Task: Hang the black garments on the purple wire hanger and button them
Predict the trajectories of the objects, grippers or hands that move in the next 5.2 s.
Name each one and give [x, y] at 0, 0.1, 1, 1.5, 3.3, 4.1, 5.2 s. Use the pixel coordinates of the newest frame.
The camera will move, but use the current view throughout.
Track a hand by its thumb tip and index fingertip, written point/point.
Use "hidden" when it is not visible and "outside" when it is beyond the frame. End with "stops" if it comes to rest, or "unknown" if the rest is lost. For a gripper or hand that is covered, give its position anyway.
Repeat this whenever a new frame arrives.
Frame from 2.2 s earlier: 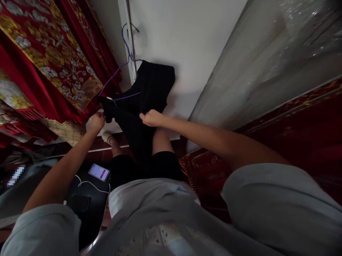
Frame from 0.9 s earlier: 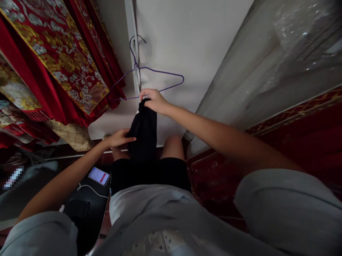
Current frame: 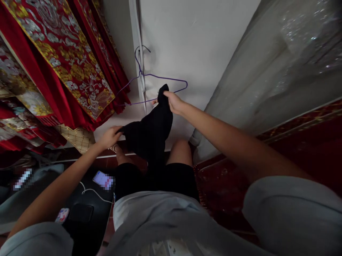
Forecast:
black short-sleeved garment: [151, 132] [149, 132] [150, 134] [152, 132] [159, 111] [150, 119] [137, 125]
purple wire hanger: [147, 84] [147, 84] [147, 84] [147, 84] [141, 74] [141, 77] [159, 82]
left hand: [123, 132]/[125, 132] [117, 126]/[121, 123] [111, 131]/[117, 131] [110, 134]/[114, 134] [121, 77]/[121, 80] [123, 81]/[119, 82] [117, 99]/[127, 100]

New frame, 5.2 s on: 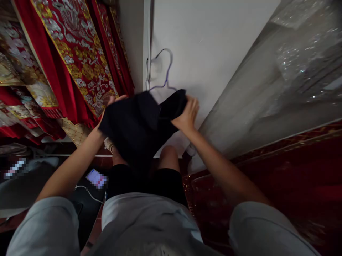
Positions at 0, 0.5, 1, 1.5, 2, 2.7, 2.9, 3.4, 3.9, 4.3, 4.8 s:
black short-sleeved garment: [138, 128] [145, 116] [134, 120] [158, 115] [153, 118] [152, 118] [153, 117] [154, 117] [152, 117] stops
purple wire hanger: [163, 90] [155, 80] [149, 85] [154, 88] stops
left hand: [122, 101]/[131, 103] [122, 124]/[122, 125] [123, 139]/[119, 137] [152, 146]/[152, 142] [150, 141]/[149, 139] [153, 142]/[154, 141] [155, 143]/[157, 142] [154, 145]/[155, 143] [153, 144]/[152, 143] [160, 150]/[162, 150] [160, 150]/[162, 149]
right hand: [169, 113]/[180, 97] [166, 98]/[176, 79] [150, 137]/[151, 142] [149, 137]/[154, 145] [149, 140]/[152, 143] [156, 137]/[155, 137] [158, 137]/[157, 138] [156, 138]/[154, 137] [154, 137]/[153, 137] [164, 71]/[162, 77] [156, 105]/[156, 105]

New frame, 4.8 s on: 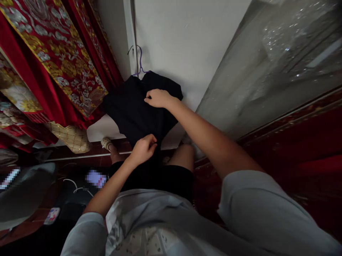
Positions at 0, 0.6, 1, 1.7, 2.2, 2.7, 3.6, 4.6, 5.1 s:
black short-sleeved garment: [142, 114] [136, 110] [141, 121] [143, 121] [142, 120] [140, 119] [146, 118] [146, 128] [143, 136]
left hand: [154, 145]/[156, 144] [150, 122]/[156, 116] [142, 83]/[145, 84] [140, 83]/[141, 87] [142, 80]/[143, 84] [137, 92]/[140, 93] [112, 118]/[111, 118] [139, 138]/[133, 142] [115, 134]/[117, 133]
right hand: [146, 100]/[147, 99] [150, 90]/[151, 90] [143, 85]/[148, 83] [138, 81]/[142, 92] [140, 91]/[143, 95] [141, 91]/[142, 96] [149, 122]/[151, 125] [138, 91]/[136, 91] [147, 102]/[151, 104]

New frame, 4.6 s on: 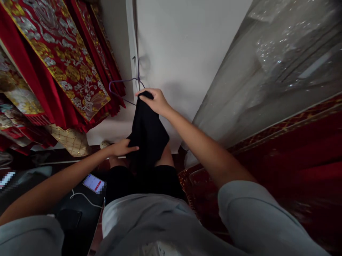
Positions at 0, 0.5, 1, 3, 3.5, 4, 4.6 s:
black short-sleeved garment: [147, 132] [144, 140] [138, 131] [137, 129] [124, 133] [144, 116] [147, 118]
purple wire hanger: [131, 87] [131, 87] [149, 85] [119, 81] [101, 96] [135, 74] [138, 86]
left hand: [140, 142]/[134, 146] [115, 137]/[118, 137] [118, 97]/[125, 96] [126, 87]/[128, 92] [97, 88]/[92, 88] [123, 121]/[131, 105] [144, 142]/[146, 140]
right hand: [140, 96]/[138, 96] [148, 107]/[151, 108] [155, 107]/[157, 108] [139, 150]/[130, 134] [152, 91]/[150, 100] [187, 62]/[171, 82] [166, 120]/[169, 115]

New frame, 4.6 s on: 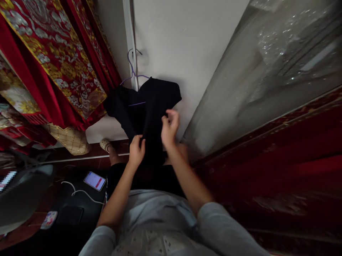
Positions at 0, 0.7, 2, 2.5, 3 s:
black short-sleeved garment: [145, 115] [143, 115] [141, 110] [152, 110] [128, 138]
left hand: [143, 139]/[144, 138] [142, 138]/[144, 138] [136, 107]/[137, 107] [118, 109]/[121, 105] [110, 125]/[108, 126]
right hand: [165, 117]/[167, 112] [143, 143]/[145, 142] [145, 53]/[149, 58] [198, 68]/[196, 69] [152, 124]/[150, 125]

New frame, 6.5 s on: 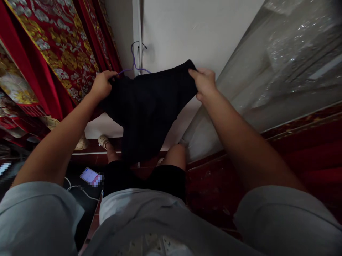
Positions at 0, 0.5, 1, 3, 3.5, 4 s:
black short-sleeved garment: [147, 108] [143, 118] [143, 115] [142, 114] [138, 119] [131, 119]
purple wire hanger: [134, 73] [133, 75] [134, 74] [158, 74] [145, 75] [141, 79]
left hand: [113, 79]/[118, 78] [113, 77]/[116, 76] [111, 77]/[109, 87] [109, 108]/[114, 115] unknown

